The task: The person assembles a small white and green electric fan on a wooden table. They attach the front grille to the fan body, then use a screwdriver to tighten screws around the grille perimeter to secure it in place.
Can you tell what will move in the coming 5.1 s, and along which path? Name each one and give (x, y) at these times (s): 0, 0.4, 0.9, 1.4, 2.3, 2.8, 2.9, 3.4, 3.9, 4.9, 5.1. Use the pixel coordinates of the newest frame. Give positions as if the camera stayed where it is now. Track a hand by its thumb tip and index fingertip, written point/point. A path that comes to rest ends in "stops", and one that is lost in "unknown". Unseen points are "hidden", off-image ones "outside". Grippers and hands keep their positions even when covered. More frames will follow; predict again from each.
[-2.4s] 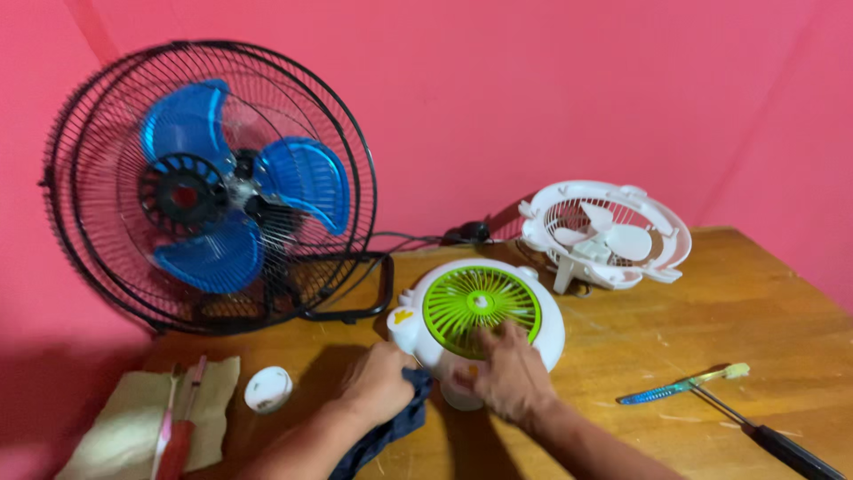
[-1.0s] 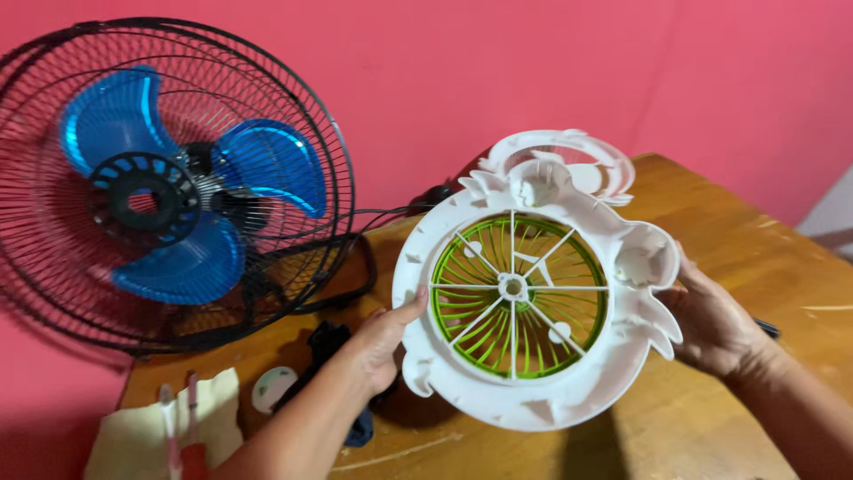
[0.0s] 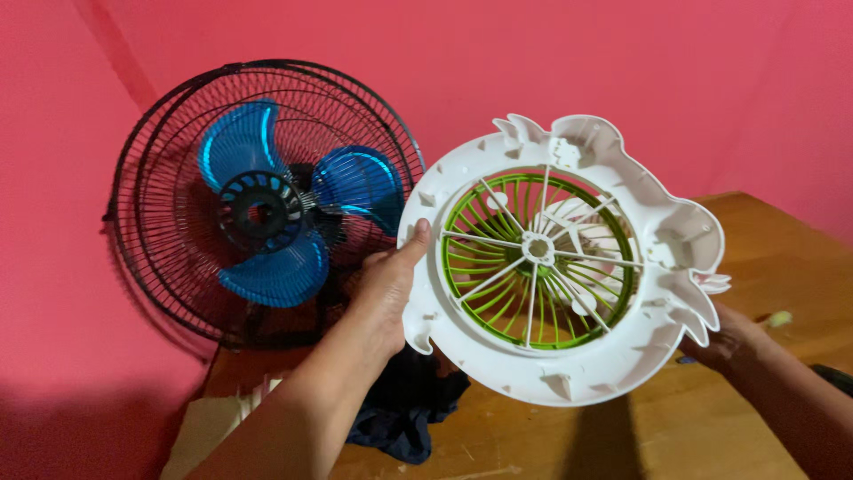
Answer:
white and green front fan grille: (546, 260) (547, 270) (522, 283) (557, 293) (583, 284) (594, 298) (597, 301) (614, 284) (601, 284) (561, 296) (570, 297)
white fan body with rear cage: (593, 260) (580, 336) (560, 389) (529, 423) stops
left hand: (425, 225)/(446, 242) (430, 231)/(449, 251) (421, 250)/(439, 267) (455, 228)/(483, 246) (488, 288)/(464, 270) (502, 294)/(503, 290) (503, 292)/(504, 288) (499, 303)/(500, 276) (476, 272)/(479, 279) (470, 289)/(482, 287) (477, 289)/(488, 288)
right hand: (684, 304)/(667, 296) (667, 410)/(650, 403) (666, 432)/(664, 438) (641, 348)/(629, 307) (662, 324)/(647, 318) (678, 333)/(684, 328) (685, 337)/(693, 331) (697, 339)/(754, 304) (685, 340)/(725, 283) (645, 354)/(674, 348) (626, 361)/(684, 343)

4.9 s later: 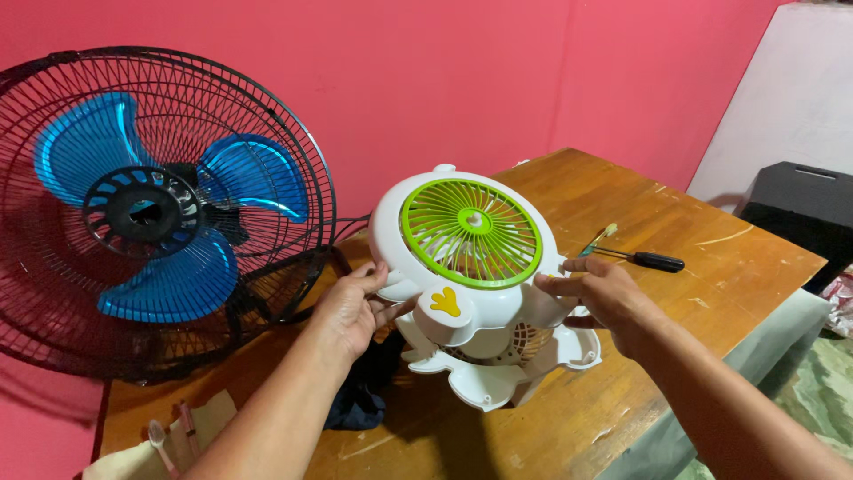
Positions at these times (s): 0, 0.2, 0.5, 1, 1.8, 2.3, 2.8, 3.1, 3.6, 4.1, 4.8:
white and green front fan grille: (467, 251) (474, 249) (486, 244) (579, 201) (490, 291) (485, 293) (503, 295) (490, 295) (484, 303) stops
left hand: (383, 265)/(394, 260) (391, 262)/(400, 259) (399, 258)/(410, 251) (360, 265)/(372, 264) (401, 290)/(391, 270) (397, 294)/(384, 281) (403, 315)/(405, 304) (396, 325)/(394, 312) (410, 353)/(396, 322) (423, 351)/(415, 342) (427, 350)/(418, 353)
right hand: (541, 279)/(558, 271) (529, 289)/(563, 265) (556, 254)/(580, 255) (642, 232)/(630, 230) (547, 318)/(561, 329) (545, 307)/(561, 321) (580, 298)/(584, 299) (565, 298)/(570, 296) (559, 298)/(565, 301) (568, 291)/(573, 295) (579, 292)/(577, 292)

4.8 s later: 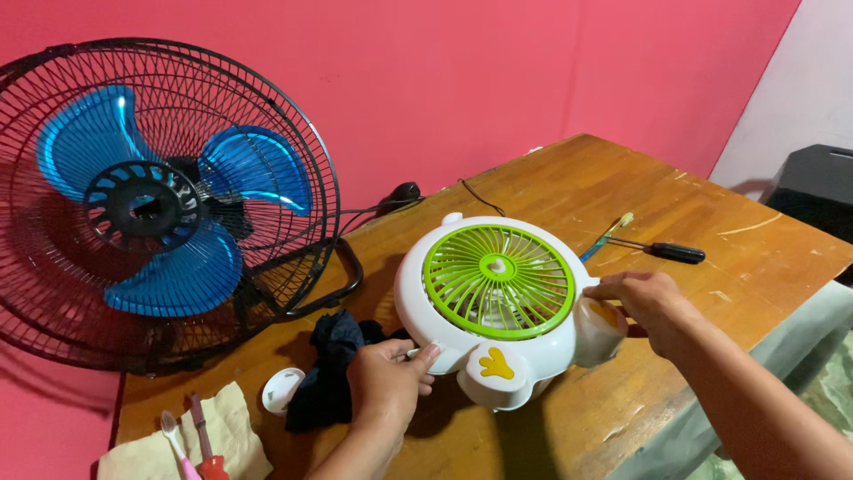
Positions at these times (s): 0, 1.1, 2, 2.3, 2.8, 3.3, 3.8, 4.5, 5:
white and green front fan grille: (496, 297) (494, 263) (503, 311) (508, 359) (493, 366) (494, 361) stops
white fan body with rear cage: (493, 347) (484, 275) (494, 249) (505, 298) (493, 316) stops
dark navy cloth: (331, 371) (331, 371) (331, 371) (331, 371) (331, 371) (324, 344) (309, 363) stops
left hand: (437, 346)/(427, 349) (410, 258)/(403, 255) (398, 301)/(400, 274) (404, 335)/(414, 321) (398, 345)/(412, 328) (376, 360)/(380, 325) (415, 341)/(402, 340) (423, 356)/(419, 321) (428, 360)/(410, 330)
right hand: (595, 287)/(594, 286) (581, 247)/(568, 251) (575, 261)/(579, 243) (589, 299)/(592, 283) (580, 321)/(571, 294) (613, 333)/(594, 298) (584, 327)/(575, 345) (576, 343)/(578, 322) (575, 334)/(571, 312)

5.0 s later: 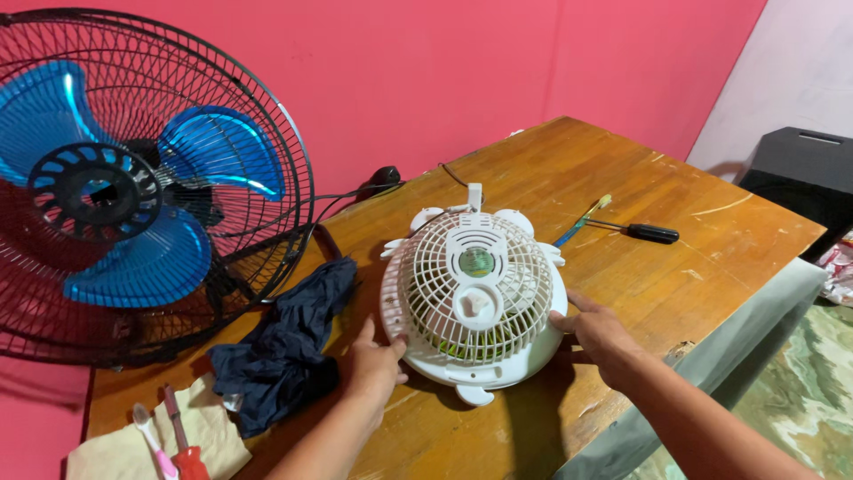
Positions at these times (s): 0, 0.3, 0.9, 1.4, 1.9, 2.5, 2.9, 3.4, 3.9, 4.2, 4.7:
white and green front fan grille: (469, 341) (454, 334) (454, 334) (454, 334) (454, 334) (454, 334) (483, 337) (499, 315) (490, 324) (493, 322) (505, 329)
dark navy cloth: (284, 349) (286, 336) (306, 325) (339, 317) (322, 328) stops
small white cap holding screws: (232, 400) (232, 400) (232, 400) (241, 390) (236, 375) (474, 331) (609, 312) (586, 299) stops
left hand: (405, 346)/(387, 316) (295, 388)/(281, 356) (303, 338)/(292, 329) (270, 403)/(217, 365) (272, 384)/(235, 362) (479, 337)/(441, 274) (524, 335)/(518, 245) (500, 337)/(493, 248) (498, 338)/(475, 248) (505, 344)/(488, 254) (512, 344)/(497, 254)
right hand: (551, 316)/(549, 294) (566, 313)/(572, 295) (533, 287)/(539, 255) (354, 408)/(335, 350) (329, 380)/(323, 360) (511, 330)/(507, 328) (627, 313)/(630, 311) (604, 301)/(607, 296) (580, 306)/(578, 298) (578, 302)/(581, 298) (592, 305)/(594, 298)

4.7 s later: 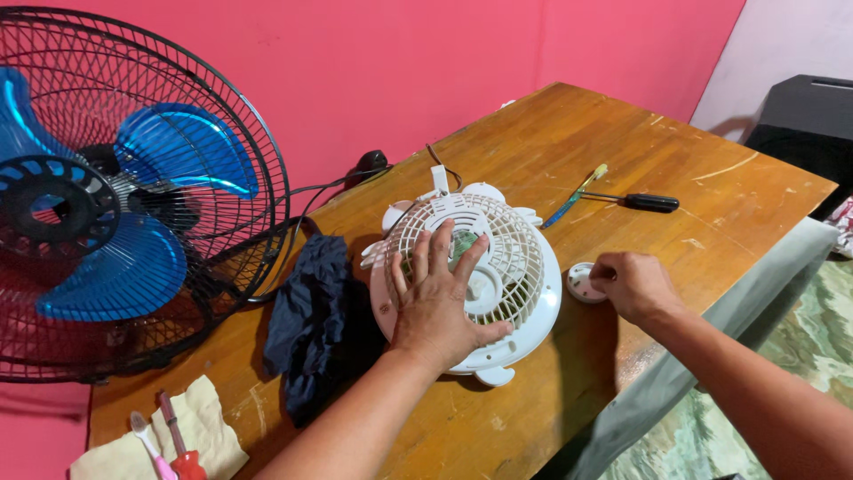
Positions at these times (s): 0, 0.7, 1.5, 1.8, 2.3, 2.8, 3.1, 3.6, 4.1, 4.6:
white fan body with rear cage: (467, 276) (469, 280) (464, 280) (458, 283) (452, 287) (426, 291) (423, 293) (428, 291) (427, 291) (415, 292)
left hand: (506, 333)/(485, 239) (525, 295)/(490, 240) (521, 294)/(487, 240) (516, 295)/(482, 239) (509, 297)/(475, 240) (473, 304)/(443, 247) (474, 302)/(457, 234) (483, 302)/(466, 233) (476, 302)/(462, 236) (470, 291)/(451, 232)
right hand: (595, 283)/(597, 275) (586, 291)/(596, 298) (552, 278)/(550, 271) (546, 280)/(550, 274) (548, 283)/(553, 276) (525, 288)/(532, 279) (520, 293)/(533, 277) (524, 291)/(528, 281) (519, 293)/(536, 280) (505, 287)/(520, 278)

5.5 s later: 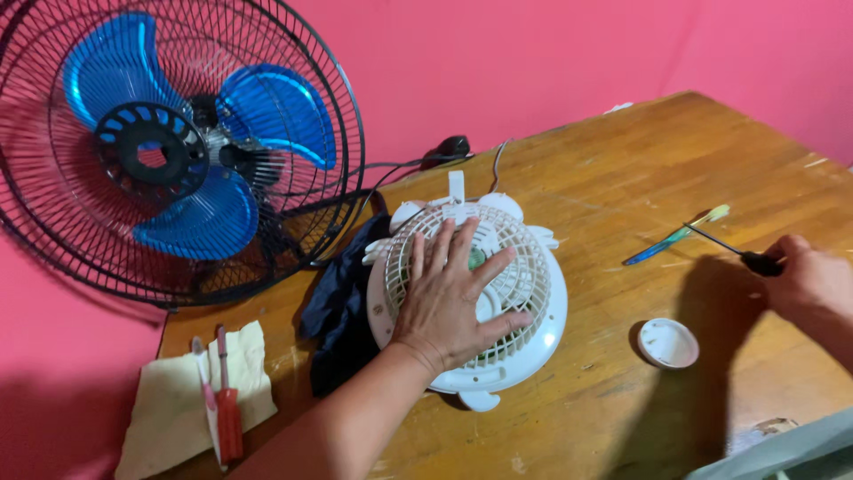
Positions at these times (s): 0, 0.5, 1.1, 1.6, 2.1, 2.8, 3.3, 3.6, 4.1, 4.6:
white fan body with rear cage: (465, 296) (453, 300) (441, 302) (433, 309) (435, 311) (417, 311) (409, 318) (404, 324) (402, 317) (401, 311)
black-handled screwdriver: (754, 260) (643, 321) (574, 356) (582, 337) (573, 340) (517, 339) (489, 337) (486, 348) (481, 336) (472, 339)
left hand: (530, 319)/(512, 250) (509, 335)/(510, 250) (474, 362)/(503, 258) (465, 371)/(491, 261) (465, 372)/(483, 268) (464, 374)/(483, 269) (460, 381)/(481, 273) (457, 381)/(466, 265) (458, 371)/(455, 266) (457, 368)/(453, 265)
right hand: (759, 274)/(772, 262) (656, 327)/(668, 304) (593, 344)/(607, 325) (588, 327)/(597, 310) (577, 336)/(583, 315) (542, 338)/(549, 322) (510, 319)/(515, 304) (526, 322)/(516, 300) (520, 310)/(520, 284) (509, 308)/(510, 284)

